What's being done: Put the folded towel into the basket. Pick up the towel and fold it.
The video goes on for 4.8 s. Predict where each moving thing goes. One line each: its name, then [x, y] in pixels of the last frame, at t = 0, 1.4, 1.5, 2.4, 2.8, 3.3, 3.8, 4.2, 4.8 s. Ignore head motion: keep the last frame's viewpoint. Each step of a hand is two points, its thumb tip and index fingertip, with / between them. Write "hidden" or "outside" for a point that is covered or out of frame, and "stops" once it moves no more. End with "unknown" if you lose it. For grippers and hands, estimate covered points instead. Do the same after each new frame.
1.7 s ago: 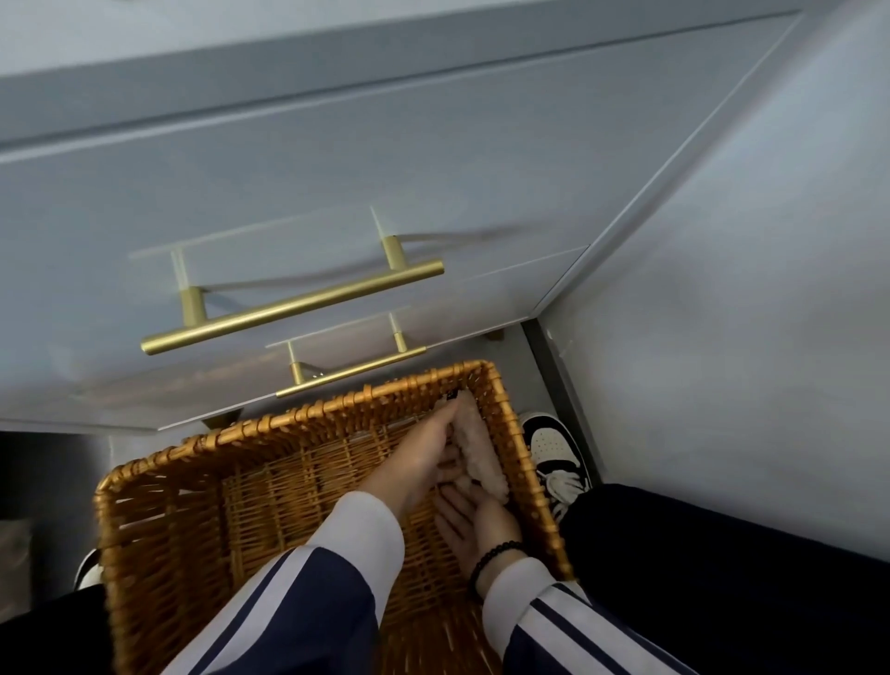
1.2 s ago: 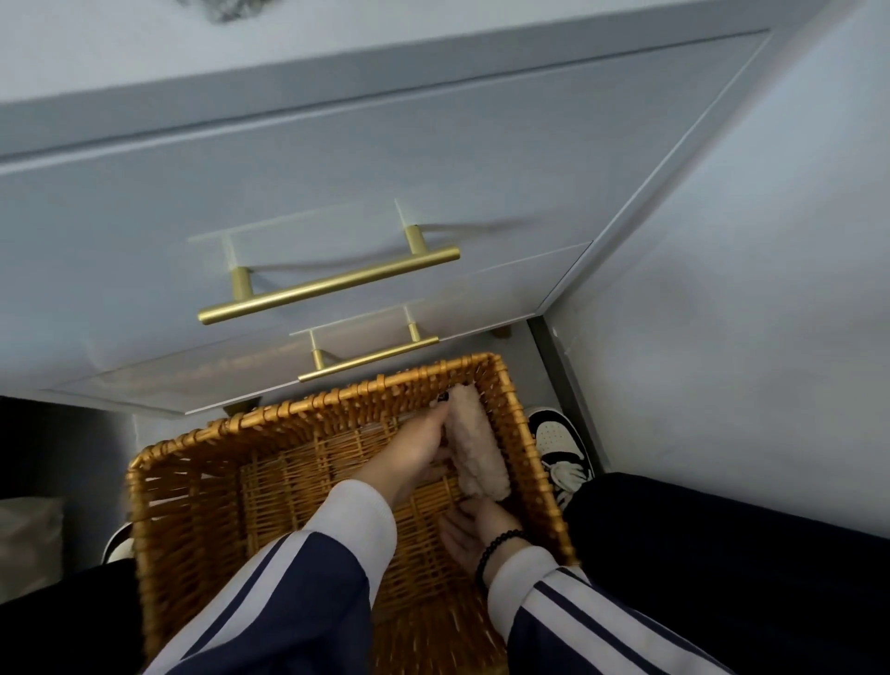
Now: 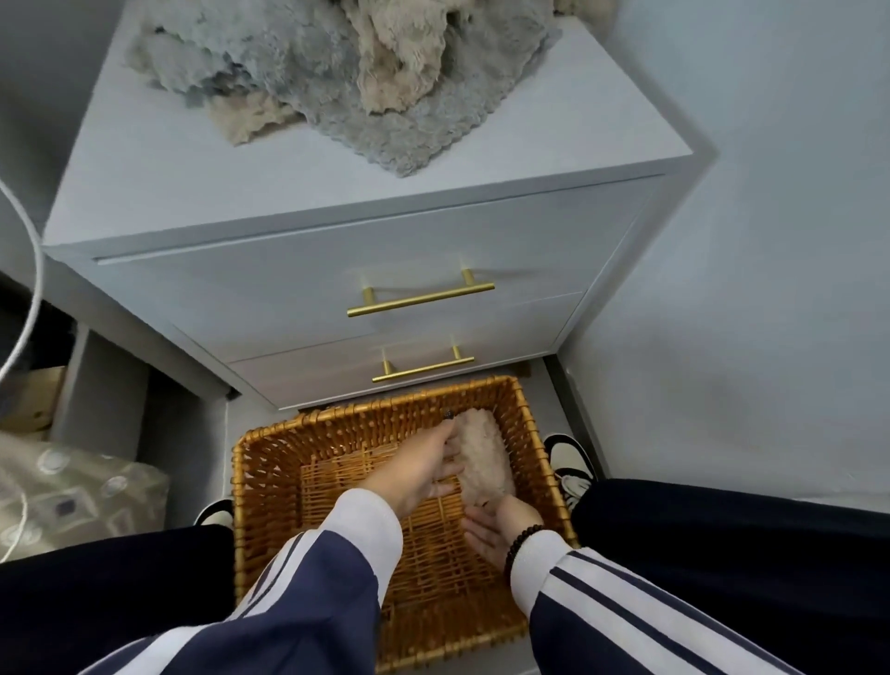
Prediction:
folded beige towel: [481, 457] [508, 465] [507, 467] [493, 434] stops
left hand: [455, 420]/[464, 430] [493, 432]/[506, 428] [496, 437]/[507, 432] [443, 430]/[459, 425] [426, 409]/[441, 397] [378, 314]/[394, 281] [334, 112]/[368, 86] outside outside
right hand: [492, 512]/[474, 511] [505, 500]/[506, 480] [505, 503]/[508, 485] [494, 485]/[493, 471] [480, 429]/[485, 432] [479, 328]/[497, 338] [449, 94]/[433, 88] outside outside

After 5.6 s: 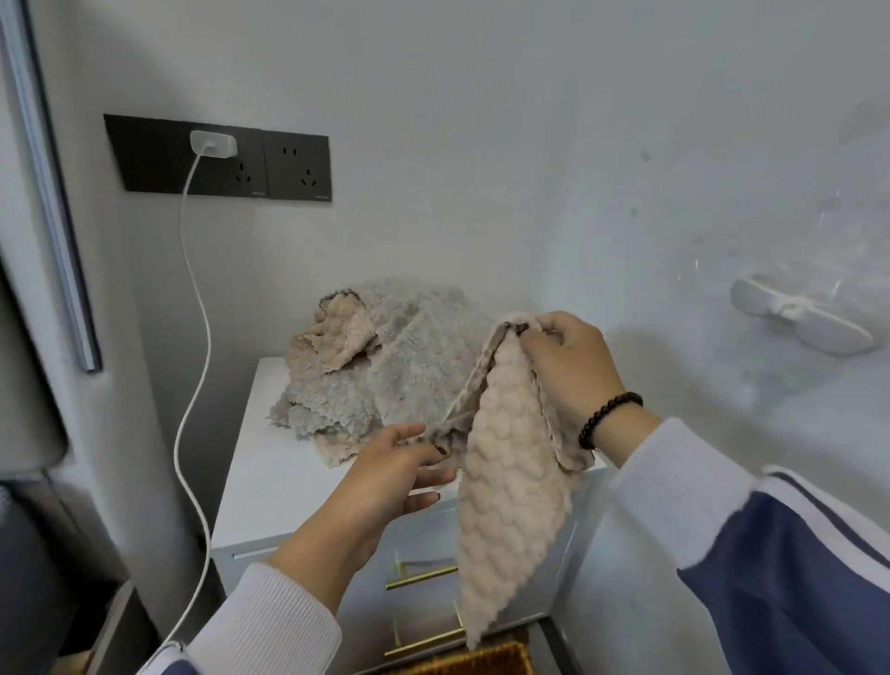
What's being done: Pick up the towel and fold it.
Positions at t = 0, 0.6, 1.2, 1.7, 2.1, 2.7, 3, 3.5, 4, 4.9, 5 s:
beige textured towel: [512, 466] [517, 521] [518, 537] [339, 558] [365, 511] [380, 493] [387, 487] [434, 542] [417, 489] [379, 469] [384, 471]
grey textured towel: [424, 348] [424, 348] [424, 348] [453, 412] [430, 402] [407, 267] [384, 301] [415, 312] stops
left hand: [442, 453]/[430, 427] [488, 473]/[484, 435] [482, 517]/[479, 527] [329, 444]/[333, 472] [296, 422]/[304, 441] [316, 391]/[339, 405] [336, 384]/[358, 396] [361, 394]/[373, 416] [301, 387]/[303, 404] [273, 388]/[268, 409] [281, 417]/[272, 424]
right hand: [526, 327]/[518, 336] [497, 407]/[519, 426] [466, 445]/[480, 478] [431, 444]/[462, 384] [470, 399]/[462, 413] [408, 245]/[407, 239] [394, 302]/[397, 271] [462, 512]/[488, 504] [491, 411]/[505, 424] [495, 382]/[466, 393] [491, 381]/[471, 404]

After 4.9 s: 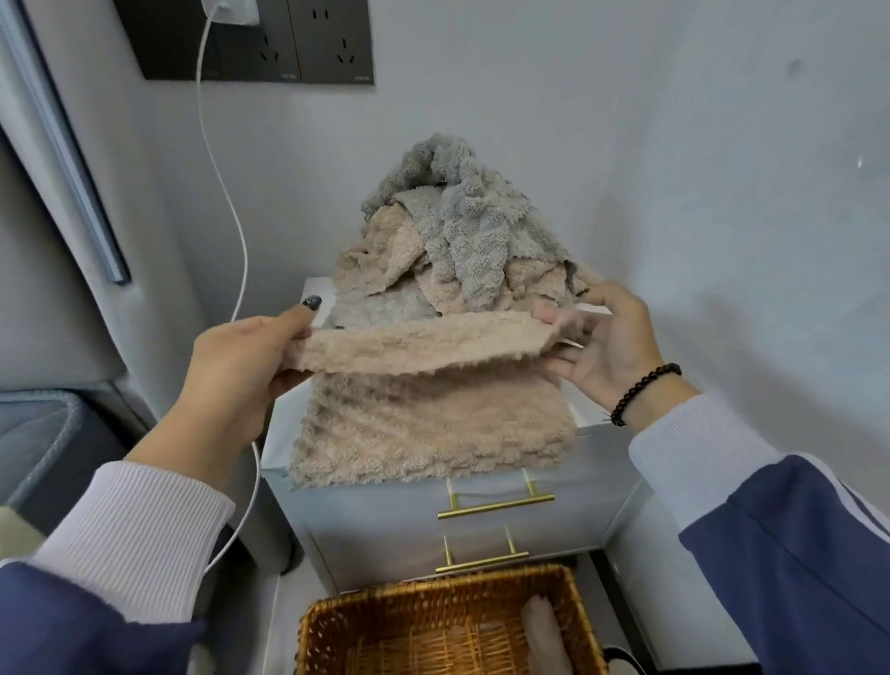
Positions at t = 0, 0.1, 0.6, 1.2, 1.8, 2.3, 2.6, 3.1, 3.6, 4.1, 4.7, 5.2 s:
beige textured towel: [431, 397] [437, 401] [440, 418] [432, 394] [437, 368] [457, 408] [447, 412] [450, 408] [450, 391] stops
left hand: [311, 306]/[308, 329] [322, 338]/[313, 346] [347, 390]/[345, 367] [371, 381]/[370, 353] [380, 360]/[376, 330] [360, 421]/[356, 375] [353, 389]/[338, 349] [358, 420]/[353, 368] [347, 414]/[353, 358] [331, 423]/[350, 366] [347, 433]/[346, 362] [340, 422]/[349, 357]
right hand: [571, 305]/[533, 319] [566, 304]/[538, 331] [533, 418]/[524, 382] [505, 375]/[503, 340] [513, 350]/[506, 322] [562, 395]/[558, 350] [552, 400]/[551, 354] [551, 411]/[559, 352] [552, 391]/[549, 328] [556, 407]/[547, 348] [551, 406]/[558, 346] [549, 395]/[565, 334]

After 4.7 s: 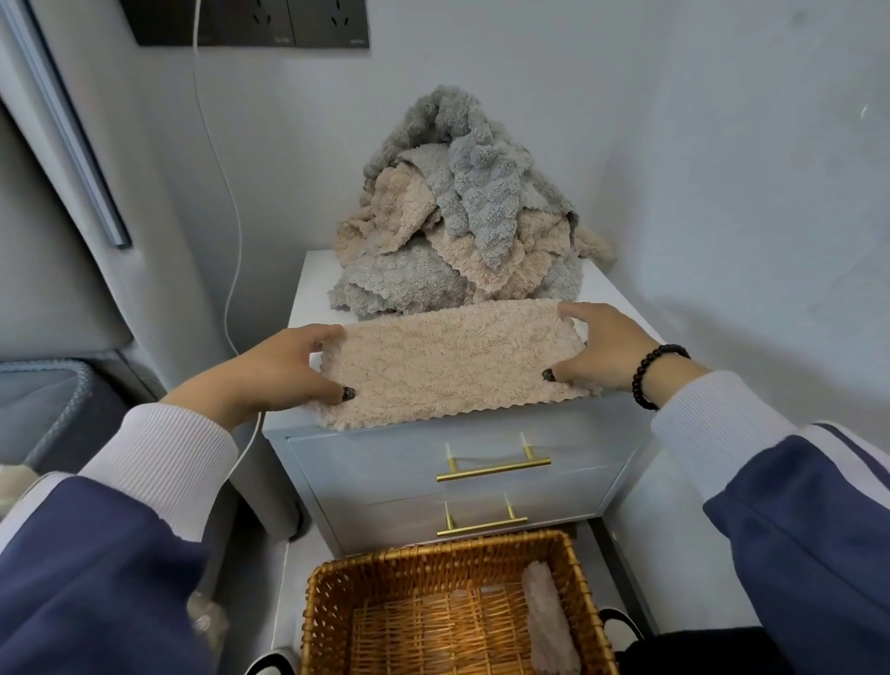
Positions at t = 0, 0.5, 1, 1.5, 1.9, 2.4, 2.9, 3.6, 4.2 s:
beige textured towel: [451, 362] [451, 359] [441, 363] [439, 364] [444, 364] [467, 366] [497, 377] [539, 455] [506, 437]
left hand: [347, 396]/[346, 329] [340, 386]/[349, 325] [353, 349]/[345, 314] [405, 371]/[380, 326] [363, 339]/[344, 325] [371, 364]/[345, 360] [380, 369]/[383, 368] [416, 389]/[436, 416] [475, 395]/[509, 413]
right hand: [548, 371]/[556, 313] [546, 360]/[563, 302] [525, 324]/[515, 279] [453, 360]/[461, 311] [514, 323]/[508, 298] [539, 348]/[561, 329] [609, 345]/[600, 328] [653, 392]/[654, 388] [502, 420]/[509, 373]

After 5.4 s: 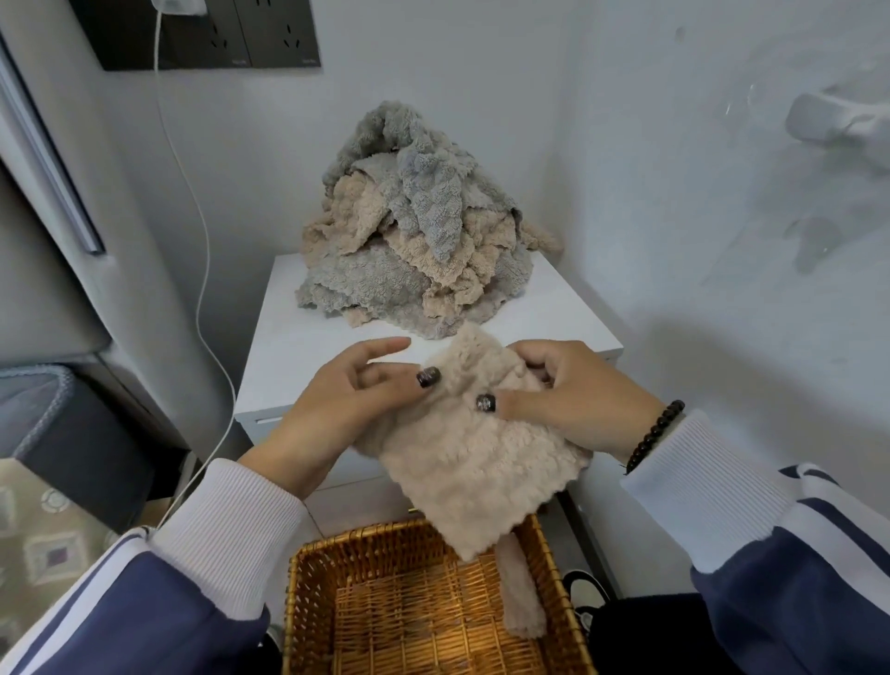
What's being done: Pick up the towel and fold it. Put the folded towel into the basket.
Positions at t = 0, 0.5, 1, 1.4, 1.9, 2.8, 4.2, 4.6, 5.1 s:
beige textured towel: [473, 438] [460, 445] [450, 392] [476, 394] [490, 375] [480, 442] [467, 571] [472, 583] [500, 597]
left hand: [443, 389]/[421, 344] [433, 378]/[448, 380] [395, 336]/[423, 345] [427, 398]/[445, 386] [417, 409]/[446, 364] [446, 459]/[446, 406] [453, 567]/[465, 562] [455, 543]/[470, 551] [481, 533]/[496, 546]
right hand: [477, 399]/[478, 379] [516, 419]/[507, 393] [469, 410]/[452, 390] [514, 385]/[482, 384] [550, 396]/[504, 358] [505, 469]/[521, 423] [476, 592]/[477, 595] [467, 601]/[473, 606] [497, 615]/[510, 633]

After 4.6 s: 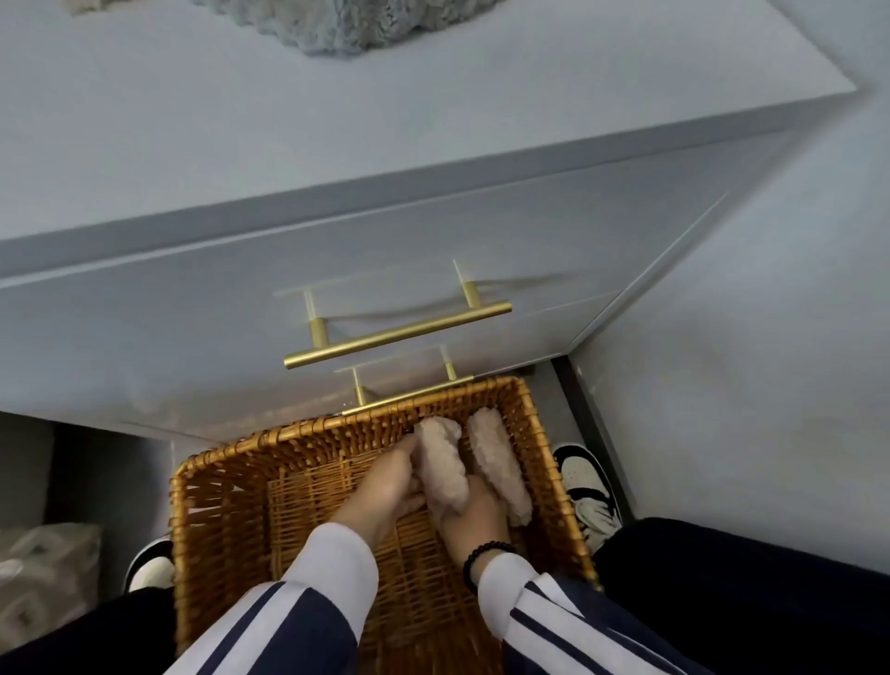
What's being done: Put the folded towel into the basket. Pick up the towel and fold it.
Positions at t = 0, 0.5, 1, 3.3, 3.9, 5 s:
beige textured towel: [441, 463] [475, 475] [473, 473] [488, 601] [488, 601] hidden
left hand: [418, 433]/[439, 440] [454, 418]/[474, 429] [483, 444]/[478, 435] [358, 494]/[382, 465] unknown
right hand: [436, 496]/[443, 495] [473, 508]/[487, 518] [466, 532]/[458, 523] [528, 493]/[509, 465] [597, 105]/[562, 112] unknown

